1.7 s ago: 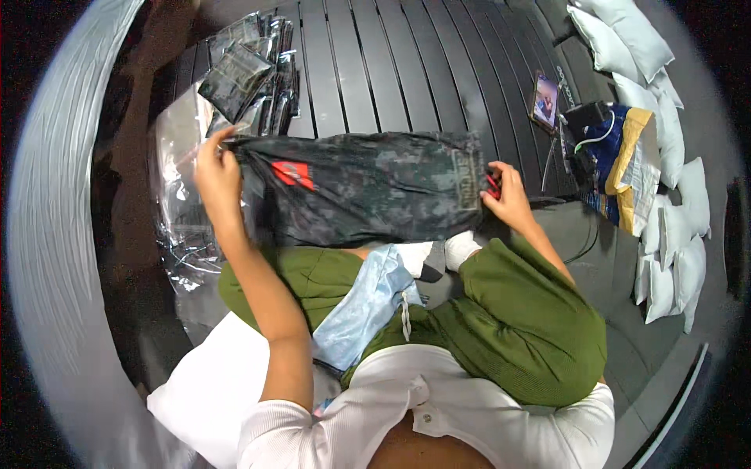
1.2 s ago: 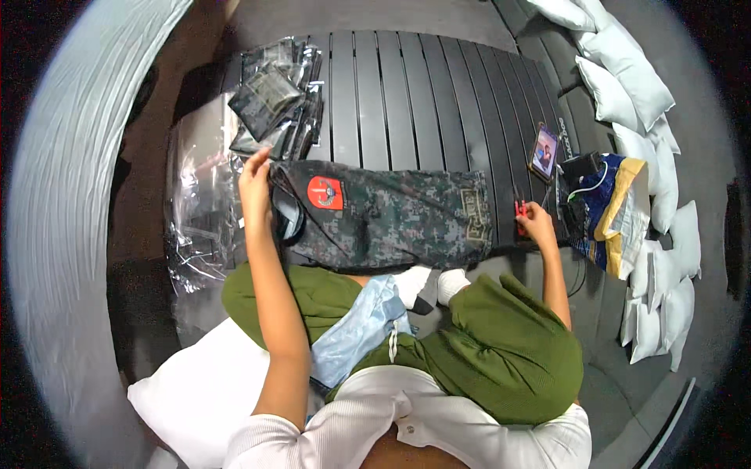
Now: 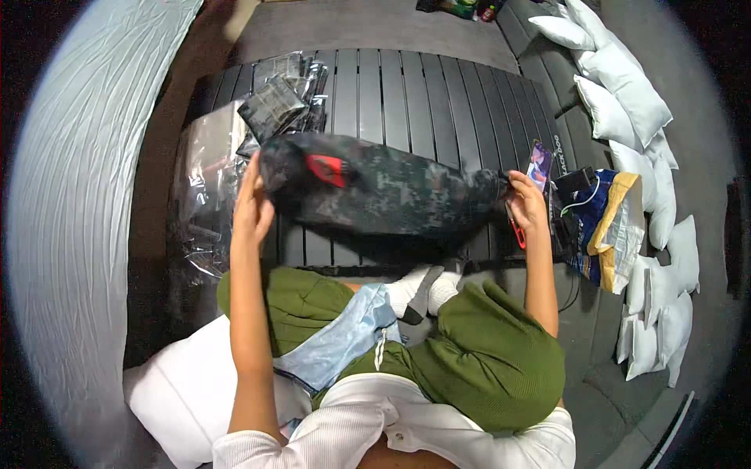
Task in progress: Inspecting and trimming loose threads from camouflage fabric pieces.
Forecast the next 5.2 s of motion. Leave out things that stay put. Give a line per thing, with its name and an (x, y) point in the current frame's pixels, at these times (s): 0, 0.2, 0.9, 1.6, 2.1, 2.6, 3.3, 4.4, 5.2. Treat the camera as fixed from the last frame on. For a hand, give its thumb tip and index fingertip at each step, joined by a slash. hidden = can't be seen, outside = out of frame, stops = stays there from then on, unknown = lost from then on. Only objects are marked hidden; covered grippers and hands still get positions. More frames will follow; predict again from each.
camouflage fabric sleeve with red emblem: (381, 190) (400, 204) (403, 210) (397, 209) (391, 198) (382, 202) (401, 205) (375, 237) (370, 228)
left hand: (257, 169)/(268, 159) (325, 181)/(323, 174) (314, 191)/(318, 185) (296, 174)/(299, 167) (236, 184)/(233, 169) (220, 188)/(215, 179) (264, 179)/(260, 185) (197, 223)/(197, 212) (191, 198)/(192, 187)
right hand: (512, 183)/(511, 173) (488, 191)/(484, 180) (497, 206)/(493, 199) (518, 204)/(516, 195) (554, 206)/(554, 190) (553, 195)/(553, 184) (568, 199)/(571, 190) (528, 239)/(527, 232) (516, 228)/(513, 220)

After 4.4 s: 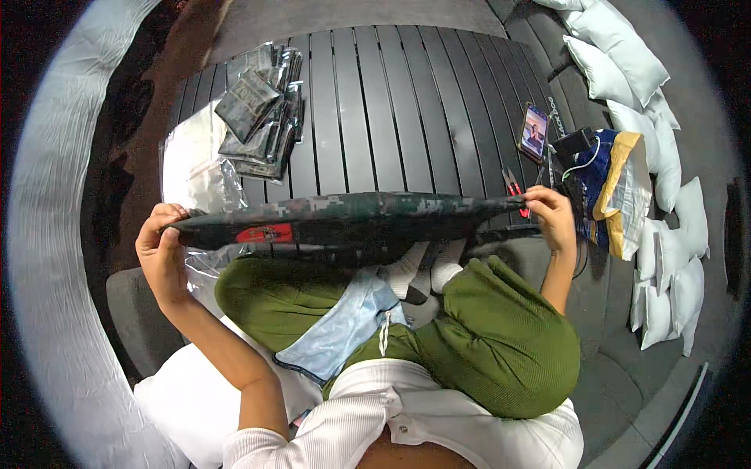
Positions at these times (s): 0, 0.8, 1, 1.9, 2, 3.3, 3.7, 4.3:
camouflage fabric sleeve with red emblem: (358, 220) (354, 211) (363, 201) (372, 201) (372, 207) (379, 139) (382, 180) (403, 180)
left hand: (176, 230)/(176, 219) (172, 205)/(172, 195) (180, 207)/(180, 196) (208, 192)/(212, 187) (212, 195)/(216, 191) (202, 144)/(221, 141) (267, 218)/(274, 219) (281, 172)/(286, 186)
right hand: (529, 207)/(526, 200) (514, 196)/(511, 187) (535, 186)/(536, 171) (534, 190)/(537, 194) (531, 199)/(535, 203) (562, 146)/(559, 141) (534, 213)/(530, 206) (523, 168)/(518, 168)

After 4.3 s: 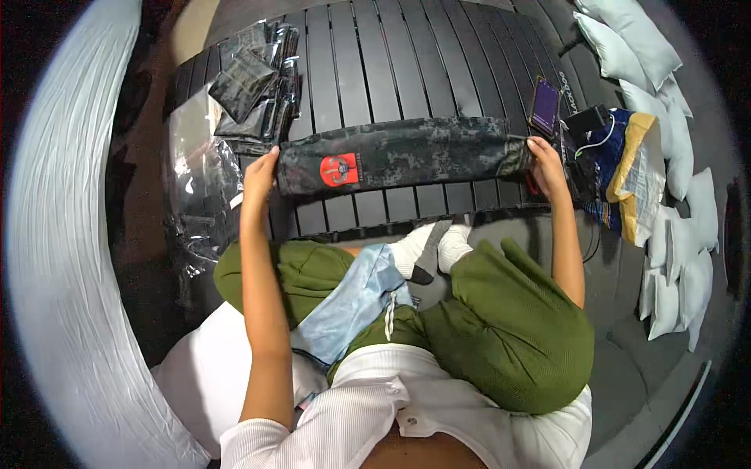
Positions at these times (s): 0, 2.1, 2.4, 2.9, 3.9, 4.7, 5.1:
camouflage fabric sleeve with red emblem: (402, 154) (384, 148) (390, 149) stops
left hand: (274, 151)/(280, 166) (275, 149)/(268, 156) (286, 157)/(274, 161) (283, 157)/(274, 161) (287, 163)/(276, 168) (283, 163)/(277, 170) (280, 165)/(277, 173)
right hand: (529, 142)/(524, 141) (503, 111)/(508, 98) (515, 131)/(520, 119) (528, 148)/(530, 137) (507, 148)/(516, 159) stops

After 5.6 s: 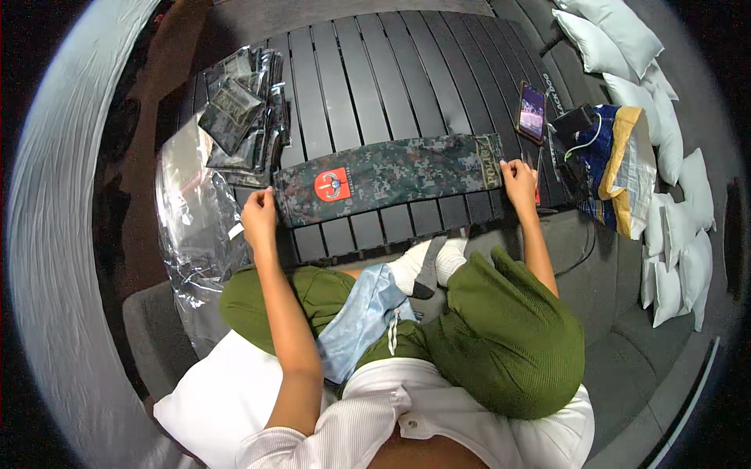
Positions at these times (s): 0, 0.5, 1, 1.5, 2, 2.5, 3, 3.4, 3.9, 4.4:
left hand: (266, 187)/(261, 196) (277, 191)/(269, 199) (282, 194)/(269, 199) (283, 196)/(270, 203) stops

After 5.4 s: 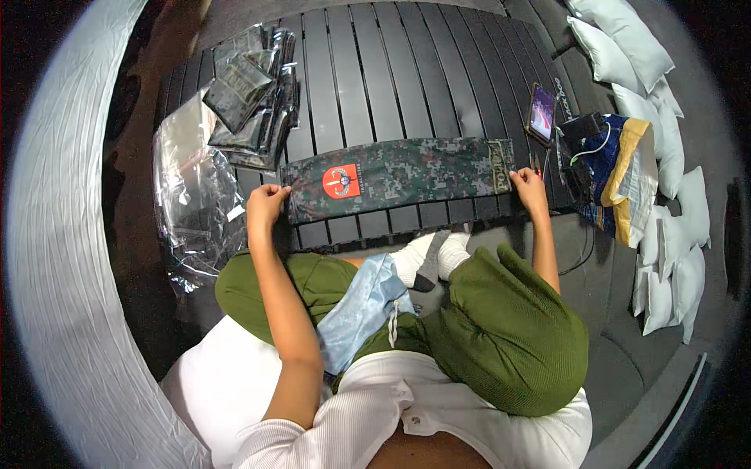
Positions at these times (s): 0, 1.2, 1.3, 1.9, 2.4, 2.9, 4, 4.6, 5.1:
camouflage fabric sleeve with red emblem: (401, 174) (402, 172) (402, 172) (402, 171) (403, 170) (408, 171) (400, 173) (516, 114) (428, 165)
left hand: (287, 188)/(278, 195) (285, 170)/(278, 177) (287, 168)/(279, 177) (283, 166)/(277, 176) (298, 167)/(292, 158) (341, 186)/(311, 155) (447, 139)/(454, 141) (508, 108)/(545, 107) (326, 194)/(353, 184)
right hand: (512, 171)/(519, 180) (509, 138)/(513, 143) (507, 137)/(513, 143) (510, 134)/(517, 142) (502, 144)/(505, 130) (494, 155)/(509, 131) (512, 175)/(471, 187) (570, 167)/(511, 118) (551, 151)/(516, 123)

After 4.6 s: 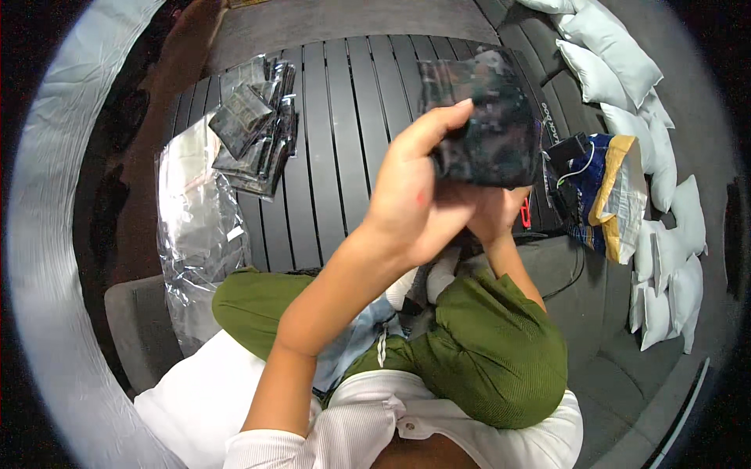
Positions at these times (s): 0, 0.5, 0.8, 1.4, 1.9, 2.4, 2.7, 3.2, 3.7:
camouflage fabric sleeve with red emblem: (481, 123) (408, 180) (409, 178) (396, 194) stops
left hand: (454, 105)/(489, 101) (312, 200)/(336, 191) (301, 202)/(315, 192) (295, 210)/(301, 211) (289, 208)/(289, 217) (292, 198)/(283, 194) (292, 199)/(282, 196) (290, 200)/(283, 199) (283, 200)/(279, 204)
right hand: (546, 177)/(484, 132) (530, 166)/(495, 143) (530, 169)/(506, 148) (504, 188)/(492, 177) (505, 188)/(493, 181) (509, 188)/(515, 176) (490, 176)/(488, 162) (494, 168)/(495, 159) (491, 161)/(495, 147)

